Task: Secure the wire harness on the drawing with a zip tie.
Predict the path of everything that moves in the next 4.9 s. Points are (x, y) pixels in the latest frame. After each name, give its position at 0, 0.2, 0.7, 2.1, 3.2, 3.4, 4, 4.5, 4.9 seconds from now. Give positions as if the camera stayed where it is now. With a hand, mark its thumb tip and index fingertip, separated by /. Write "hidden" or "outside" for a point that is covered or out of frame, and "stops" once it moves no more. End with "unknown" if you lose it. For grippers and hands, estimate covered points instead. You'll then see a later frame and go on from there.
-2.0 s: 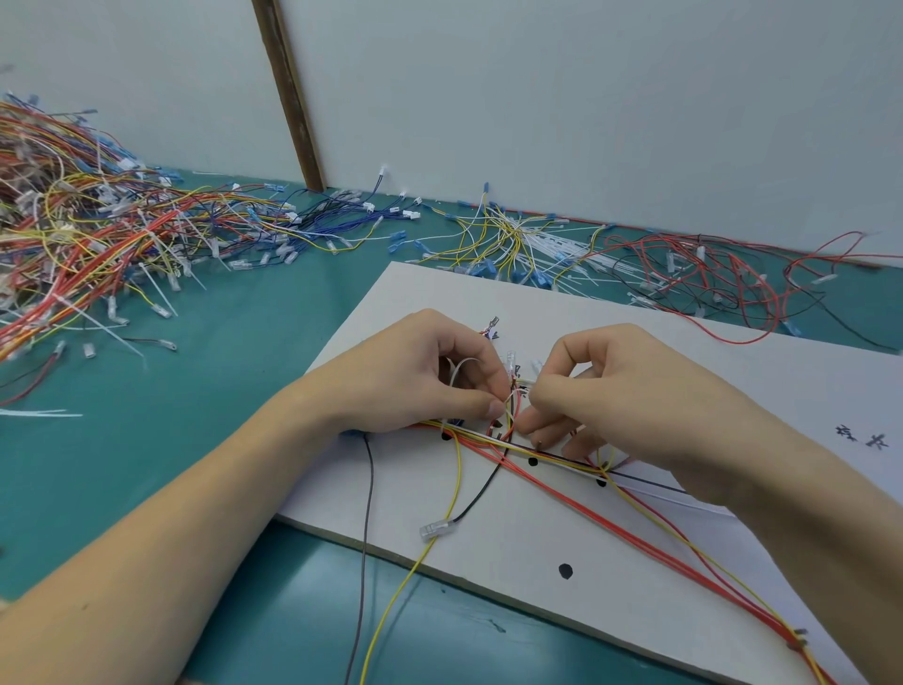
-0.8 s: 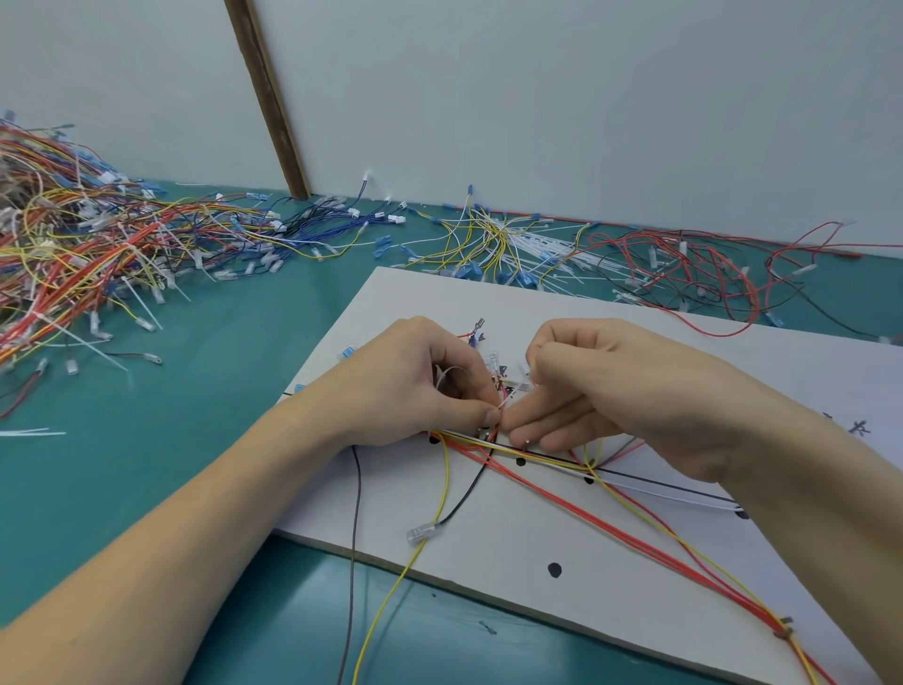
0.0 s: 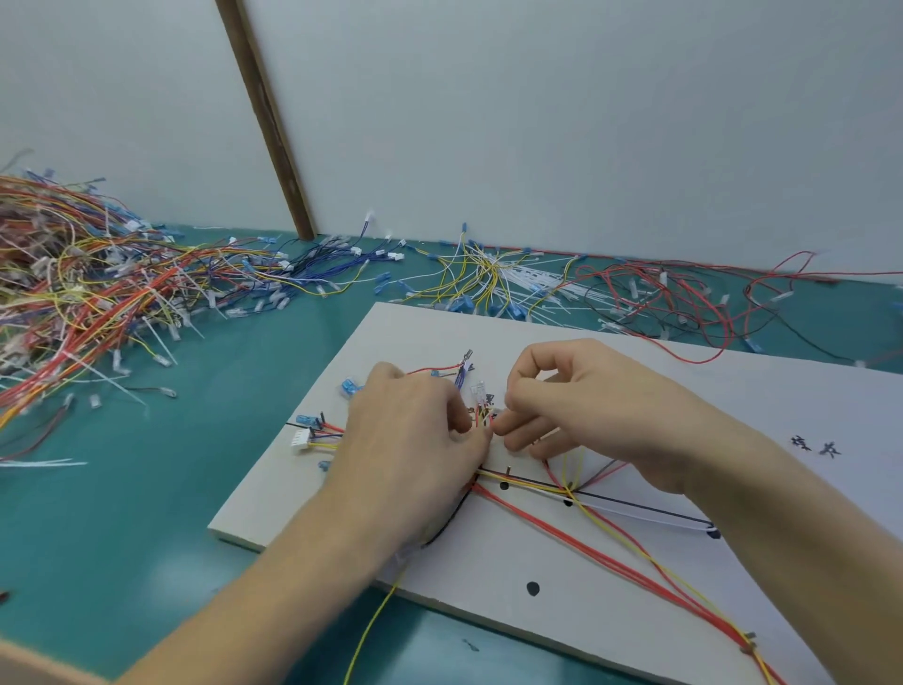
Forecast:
left hand: (489, 418)/(465, 434) (489, 422)/(467, 442) (489, 432)/(470, 444) (486, 433)/(480, 435) (494, 435)/(474, 443) (511, 306)/(503, 302) (554, 304)/(556, 305) (551, 299)/(538, 301) (553, 290)/(546, 294)
right hand: (511, 398)/(513, 412) (512, 395)/(512, 409) (501, 414)/(472, 415) (502, 403)/(488, 406) (508, 377)/(497, 384) (565, 326)/(558, 334) (714, 260)/(703, 276) (696, 284)/(686, 299) (697, 281)/(689, 297)

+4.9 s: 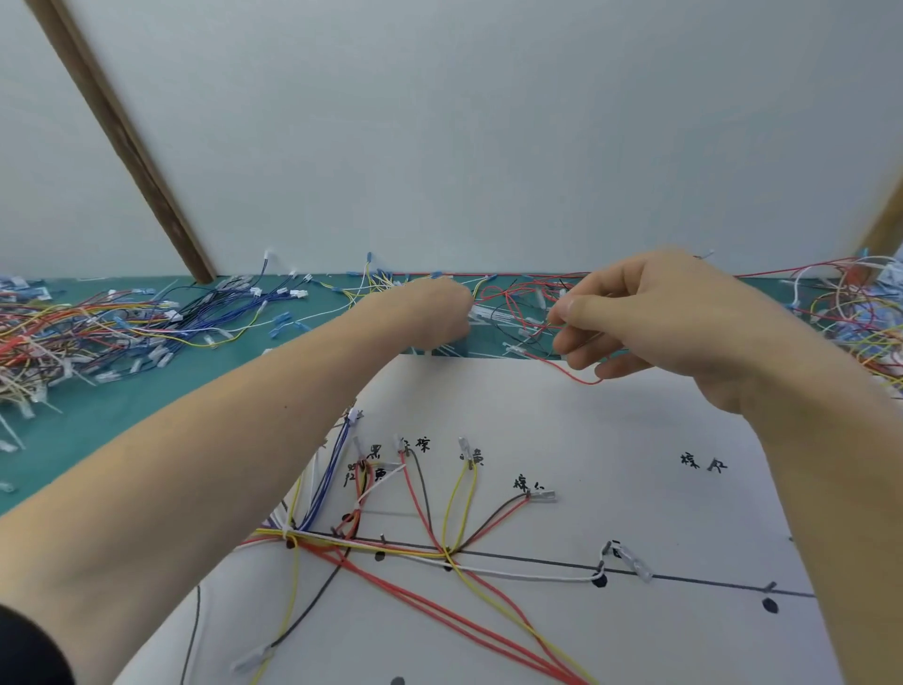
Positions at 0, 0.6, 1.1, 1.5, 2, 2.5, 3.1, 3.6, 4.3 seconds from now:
white zip tie: hidden (379, 268) (360, 415) (388, 472) (380, 466) (388, 475) (407, 454) (385, 492) (434, 437)
left hand: (452, 318)/(443, 323) (368, 249)/(390, 258) (345, 378)/(352, 386) (280, 501)/(274, 500) (283, 660)/(270, 657) (289, 653)/(307, 639) (376, 567)/(354, 581) (379, 497)/(391, 499) (333, 558)/(330, 561)
right hand: (562, 307)/(558, 324) (516, 303)/(511, 319) (359, 429)/(356, 407) (382, 467)/(370, 462) (370, 445)/(360, 464) (363, 453)/(366, 465) (403, 432)/(393, 452) (397, 446)/(377, 452) (438, 436)/(428, 442)

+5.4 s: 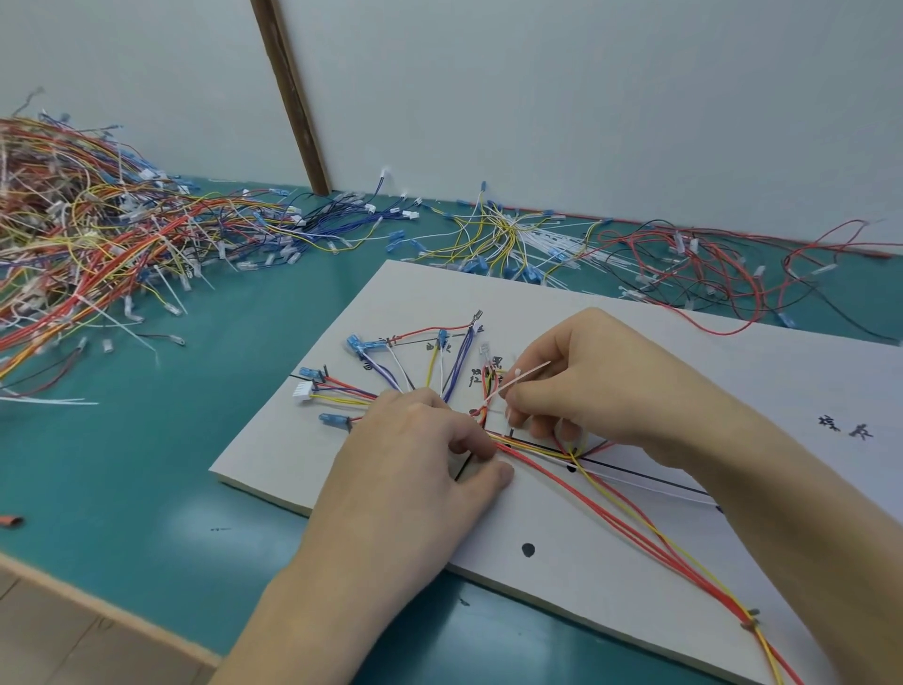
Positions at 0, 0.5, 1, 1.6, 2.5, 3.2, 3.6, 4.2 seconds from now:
white zip tie: (519, 379) (509, 407) stops
left hand: (519, 451)/(503, 439) (507, 432)/(497, 440) (511, 425)/(494, 429) (515, 408)/(497, 413) (479, 486)/(498, 467) (499, 500)/(502, 465) (514, 483)/(499, 466) (515, 474)/(496, 459)
right hand: (521, 400)/(512, 412) (504, 423)/(495, 416) (500, 432)/(497, 419) (507, 430)/(496, 423) (504, 429)/(496, 419) (502, 428)/(496, 419) (506, 429)/(495, 422) (510, 431)/(497, 425)

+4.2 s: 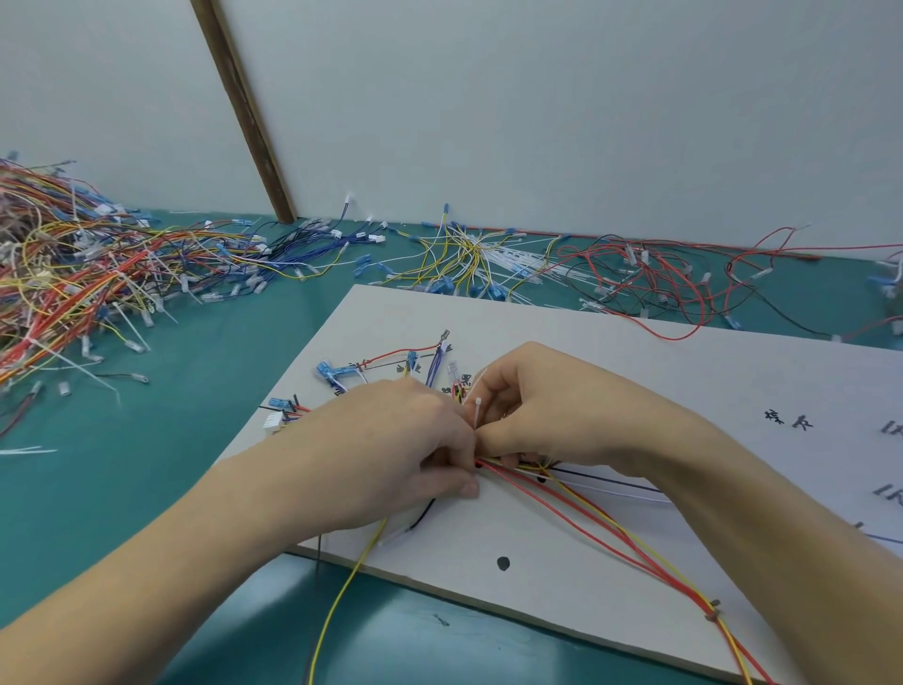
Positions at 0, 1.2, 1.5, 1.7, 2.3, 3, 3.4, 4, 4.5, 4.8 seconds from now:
left hand: (486, 490)/(468, 476) (474, 438)/(436, 420) (477, 439)/(459, 432) (479, 451)/(479, 430) (473, 440)/(480, 419) (462, 436)/(476, 424) (468, 434)/(473, 425) (485, 425)/(486, 424) (488, 420)/(488, 419) (486, 418)/(485, 424)
right hand: (481, 448)/(468, 443) (471, 418)/(470, 426) (472, 419)/(473, 428) (473, 417)/(473, 425) (480, 426)/(470, 424) (477, 432)/(468, 429) (476, 410)/(472, 431) (479, 407)/(487, 429) (486, 415)/(494, 424) (484, 409)/(502, 427)

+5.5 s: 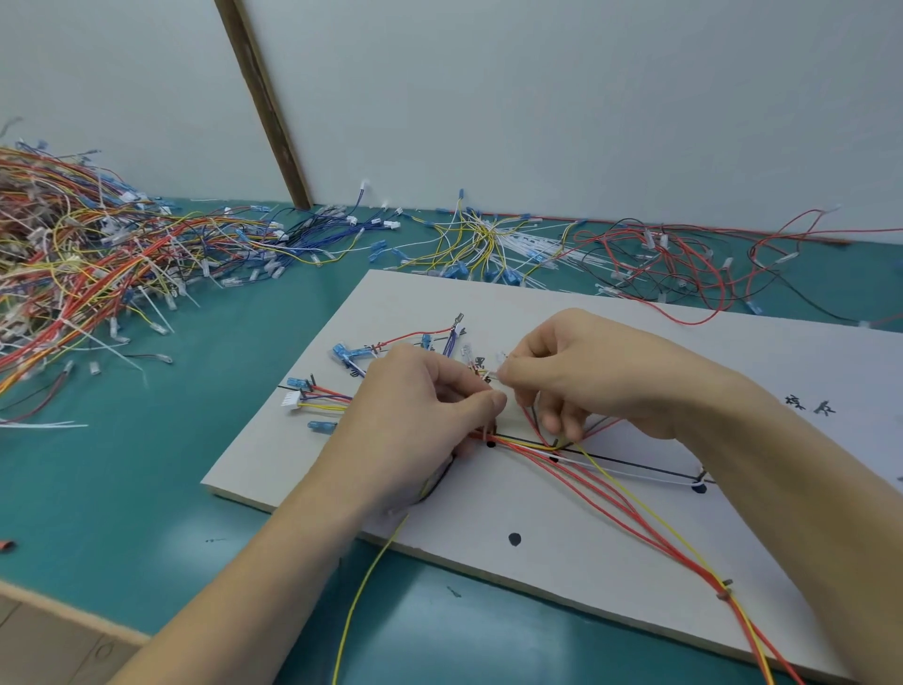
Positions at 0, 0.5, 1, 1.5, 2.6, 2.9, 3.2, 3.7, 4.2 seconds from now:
white zip tie: (495, 387) (492, 393) (497, 396) (495, 392) (498, 401) stops
left hand: (497, 395)/(493, 416) (488, 393)/(490, 414) (495, 393)/(499, 414) (490, 402)/(496, 421) (487, 415)/(488, 429) (486, 416)/(490, 431) (481, 420)/(473, 395) (483, 425)/(462, 404) (485, 421)/(474, 409)
right hand: (507, 375)/(522, 406) (493, 386)/(495, 396) (504, 387)/(506, 401) (501, 367)/(504, 383) (486, 366)/(493, 387) (494, 390)/(494, 390) (493, 386)/(498, 399) (484, 381)/(492, 396) (490, 377)/(500, 391)

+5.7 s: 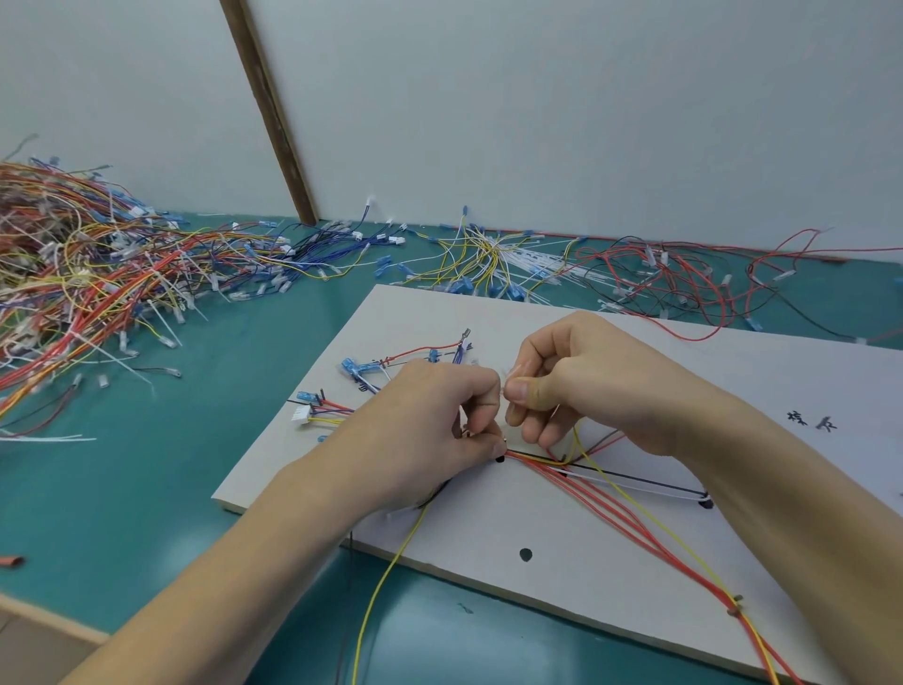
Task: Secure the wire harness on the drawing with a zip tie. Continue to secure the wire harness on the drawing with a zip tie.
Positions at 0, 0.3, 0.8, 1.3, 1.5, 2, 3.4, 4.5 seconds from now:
white zip tie: (504, 412) (503, 416) (504, 441) stops
white zip tie: hidden hidden hidden hidden hidden hidden (549, 244) (430, 676)
left hand: (503, 443)/(470, 429) (492, 439)/(471, 423) (357, 268)/(332, 269) (361, 308)/(351, 294) (362, 310)/(352, 295) (360, 309)/(350, 295) (358, 308)/(351, 301) (384, 614)/(409, 615)
right hand: (509, 393)/(520, 405) (519, 388)/(533, 400) (582, 314)/(582, 327) (577, 292)/(561, 295) (570, 304)/(568, 307) (570, 293)/(593, 302) (556, 223)/(553, 225) (397, 659)/outside

